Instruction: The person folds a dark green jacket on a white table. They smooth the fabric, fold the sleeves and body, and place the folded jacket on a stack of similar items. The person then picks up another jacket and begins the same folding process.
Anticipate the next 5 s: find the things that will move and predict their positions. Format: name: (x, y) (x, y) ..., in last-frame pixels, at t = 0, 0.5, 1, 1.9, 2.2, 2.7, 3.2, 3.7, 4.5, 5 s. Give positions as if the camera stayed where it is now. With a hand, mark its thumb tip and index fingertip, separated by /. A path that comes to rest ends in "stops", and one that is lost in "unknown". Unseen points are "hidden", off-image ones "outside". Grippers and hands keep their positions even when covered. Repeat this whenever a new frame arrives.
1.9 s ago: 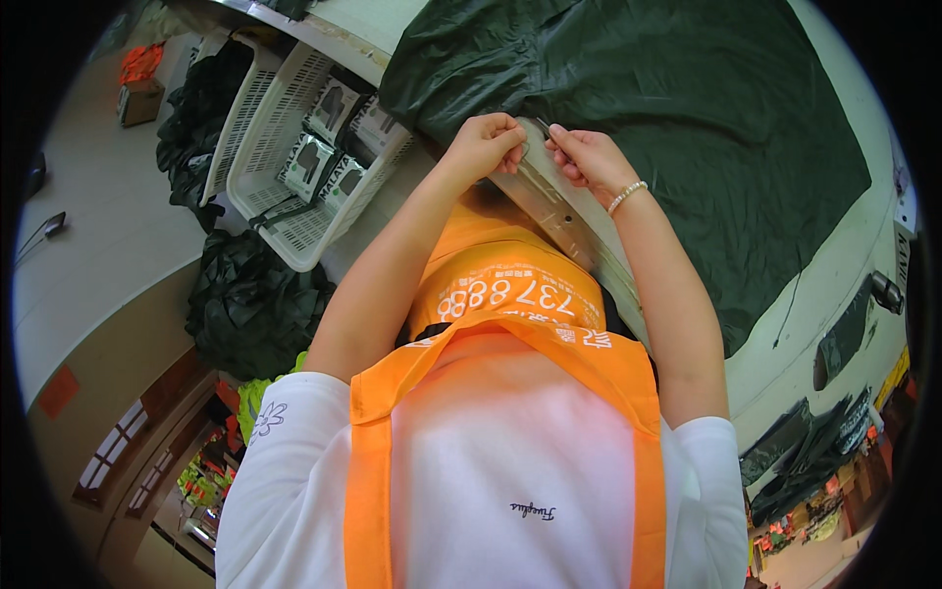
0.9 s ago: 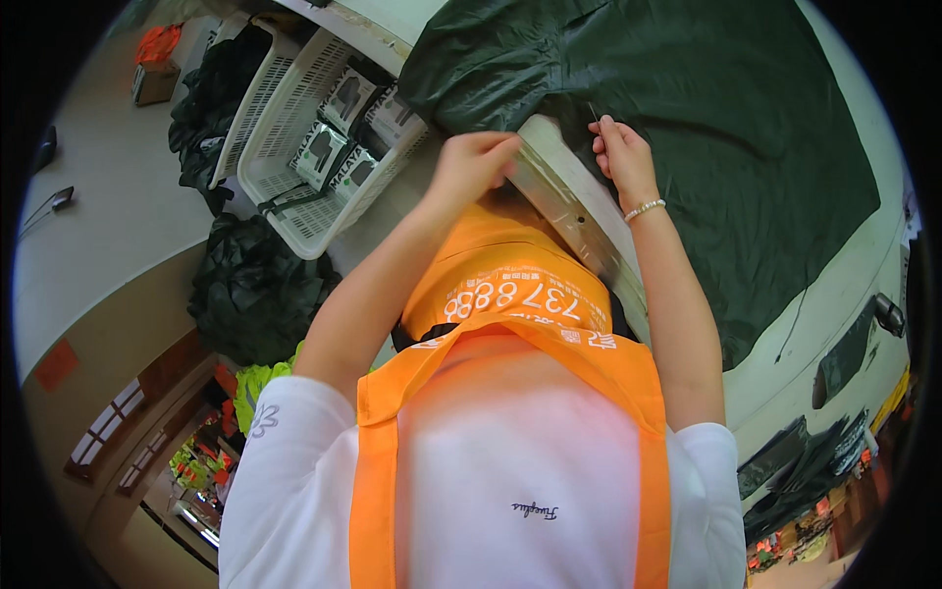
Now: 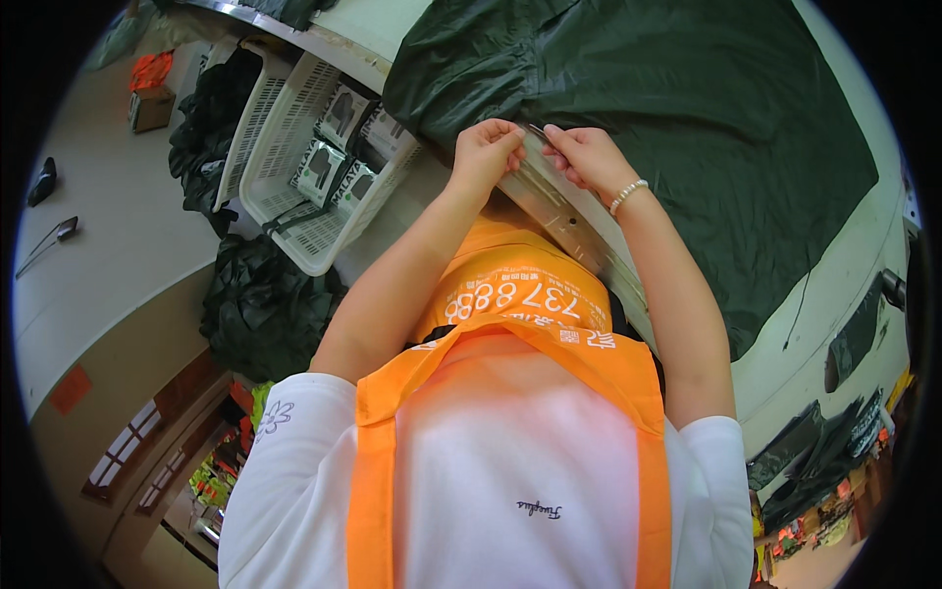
small thread snips: (540, 133) (531, 127) (587, 135) (544, 132) (546, 130) (551, 127) (563, 123) (541, 118) (532, 110) (541, 119)
left hand: (523, 132)/(523, 135) (525, 139)/(525, 142) (428, 193)/(413, 204) (524, 133)/(524, 135) (527, 130)/(525, 136) (539, 121)/(537, 126) (527, 117)/(522, 101) (526, 97)/(516, 97) (531, 102)/(525, 106) (532, 101)/(525, 103)
right hand: (545, 128)/(547, 157) (539, 124)/(547, 146) (590, 131)/(580, 153) (544, 127)/(551, 154) (552, 123)/(559, 153) (561, 124)/(561, 153) (564, 125)/(572, 142) (555, 133)/(563, 119) stops

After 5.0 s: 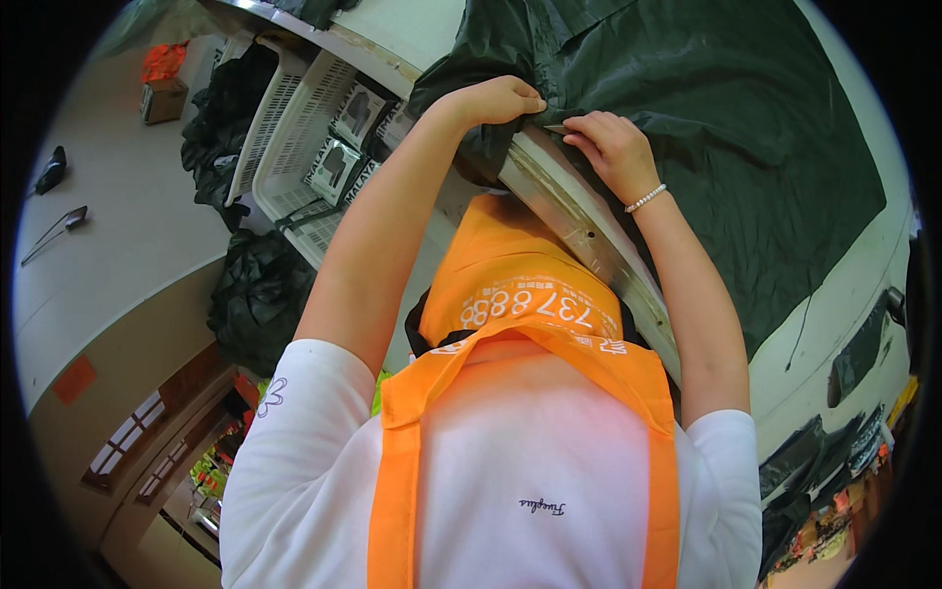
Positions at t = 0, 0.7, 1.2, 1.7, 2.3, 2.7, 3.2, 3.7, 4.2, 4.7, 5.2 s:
dark green jacket: (684, 125) (649, 100) (661, 88) (653, 92) (683, 74) (673, 93) (661, 92) (661, 81) (658, 101) (704, 123) (691, 93)
small thread snips: (559, 130) (783, 365) (780, 398) stops
left hand: (546, 109)/(539, 110) (381, 94)/(360, 93) (407, 3)/(409, 9) (385, 106)/(386, 99) unknown
right hand: (573, 137)/(574, 123) (780, 362)/(786, 371) (657, 331)/(699, 303) (662, 369)/(685, 343) (843, 334)/(832, 327) (769, 358)/(763, 357) (772, 310)/(788, 313) (691, 222)/(681, 220) (783, 340)/(768, 342) (754, 355)/(757, 355) (752, 271)/(780, 250)

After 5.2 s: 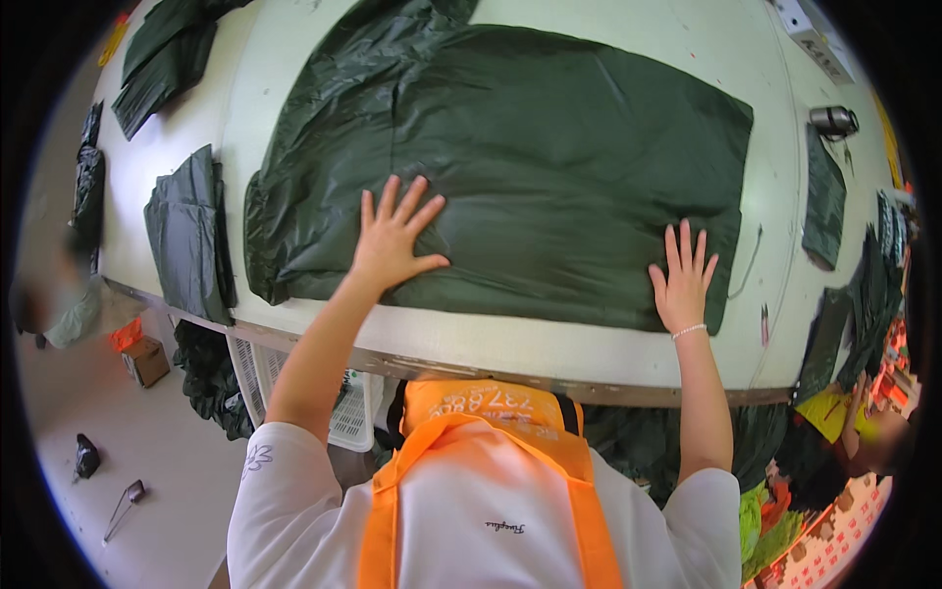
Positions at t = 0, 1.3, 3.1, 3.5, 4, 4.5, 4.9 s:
dark green jacket: (500, 184) (486, 237) (470, 285) (530, 255) (551, 265) (550, 256) (524, 253)
left hand: (442, 260)/(439, 198) (325, 296)/(309, 276) (309, 197)/(297, 171) (332, 209)/(318, 175) (439, 245)/(411, 194) (429, 239)/(403, 190) (388, 225)/(352, 190)
right hand: (658, 265)/(669, 228) (653, 327)/(652, 289) unknown

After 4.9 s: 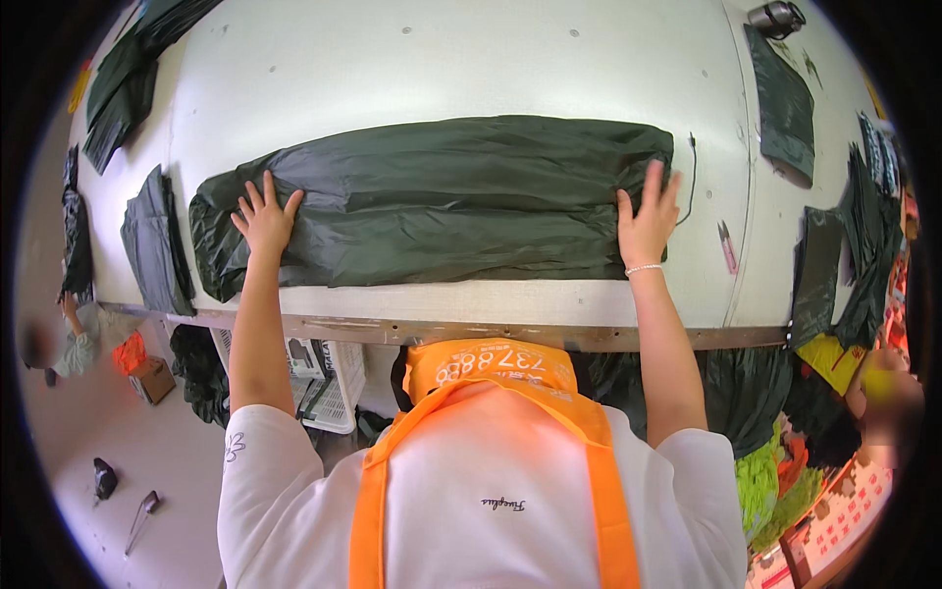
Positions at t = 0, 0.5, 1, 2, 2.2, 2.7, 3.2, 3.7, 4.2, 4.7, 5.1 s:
dark green jacket: (442, 203) (439, 194) (348, 190) (353, 201) (350, 205) (330, 210) (294, 223) stops
stack of folded green garments: (121, 106) (121, 106) (121, 106) (121, 106) (121, 106) (121, 106) (121, 106) (121, 127) (131, 159) (139, 158) (154, 119)
folded dark green garment: hidden hidden hidden hidden hidden (118, 76) (118, 76) (118, 76) (118, 76) (146, 82) (121, 52)
left hand: (298, 197)/(264, 173) (545, 225)/(548, 167) (379, 154)/(397, 163) (373, 163)/(389, 171) (374, 163)/(389, 170) (312, 210)/(304, 143) (157, 158)/(148, 160) (114, 145)/(132, 139) (136, 178)/(146, 173) (138, 177)/(147, 173) (143, 141)/(156, 141)
right hand: (622, 191)/(660, 165) (647, 200)/(656, 190) (368, 207)/(396, 175) (486, 109)/(486, 98) (432, 175)/(426, 126) (409, 181)/(416, 137) (172, 81)/(178, 89) (163, 105)/(170, 94) (180, 97)/(190, 90) (166, 59)/(142, 66) outside

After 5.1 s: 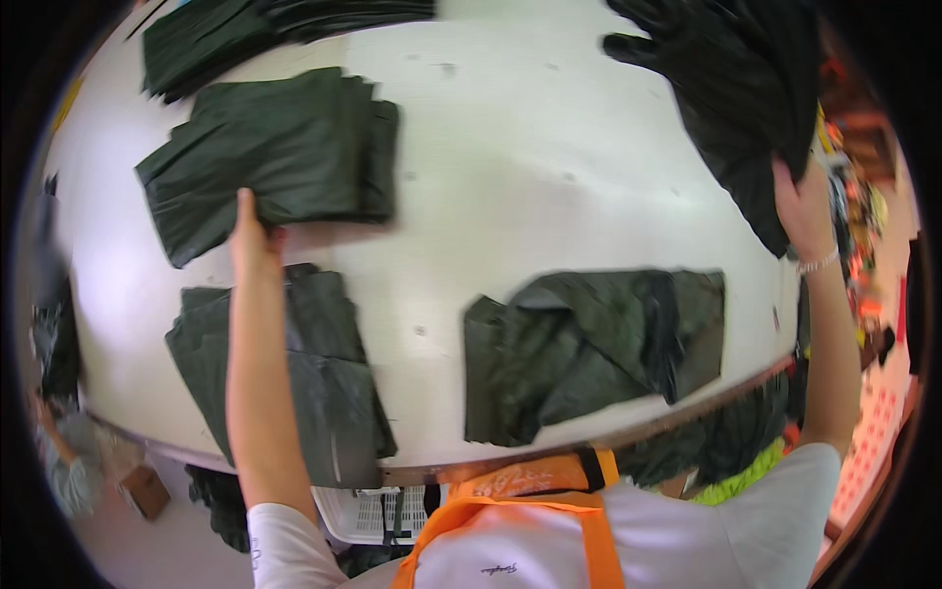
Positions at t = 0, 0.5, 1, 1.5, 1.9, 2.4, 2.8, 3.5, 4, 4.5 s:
dark green jacket: (589, 346) (582, 344) (547, 325) (666, 323) (674, 307) (658, 358) (648, 381) (645, 371) (634, 367) (619, 372)
stack of folded green garments: (272, 155) (326, 231) stops
folded dark green garment: (736, 103) (697, 350) (682, 347) (739, 310) hidden hidden hidden hidden hidden hidden
left hand: (242, 187)/(258, 197) (513, 368)/(463, 343) (460, 393)/(457, 380) (694, 392)/(700, 386) (685, 364)/(690, 359) (642, 425)/(645, 429) (653, 460)/(653, 433) (682, 418)/(684, 387) (652, 414)/(624, 422) (634, 445)/(594, 430)
right hand: (773, 155)/(771, 130) (678, 381)/(681, 338) (664, 366)/(666, 329) (718, 294)/(696, 277) (720, 301)/(718, 280) (716, 381)/(726, 369) (698, 417)/(692, 407) (698, 346)/(684, 347) (679, 381)/(701, 339) (669, 406)/(688, 350)

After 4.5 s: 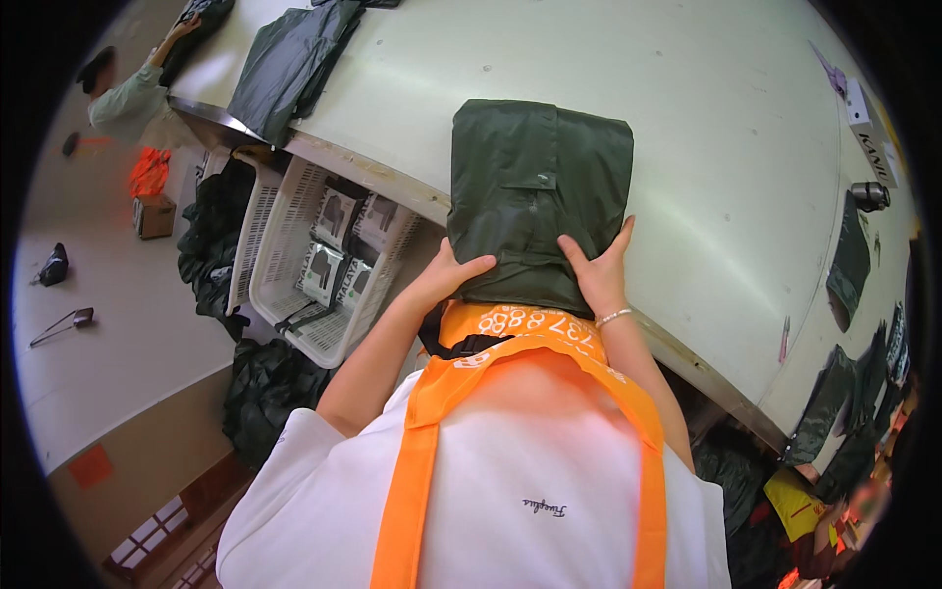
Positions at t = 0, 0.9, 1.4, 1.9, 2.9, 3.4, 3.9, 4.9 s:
dark green jacket: (537, 199) (449, 65) (423, 56) (546, 60) (486, 180) (551, 173) (563, 201) (554, 158)
dark green zippered pouch: (290, 69) (290, 69) (290, 69) (383, 66) (522, 73) (556, 77) (499, 64) (609, 70)
left hand: (491, 258)/(470, 229) (422, 131)/(409, 117) (366, 108)/(358, 89) (438, 116)/(436, 84) (493, 104)/(493, 111) (469, 111)/(469, 124) (588, 127)/(568, 110) (531, 184)/(547, 165)
right hand: (561, 240)/(630, 216) (396, 131)/(424, 86) (445, 90)/(445, 64) (518, 96)/(548, 85) (496, 239)/(518, 193) (536, 194)/(571, 166) (537, 186)/(555, 187) (583, 93)/(610, 110)

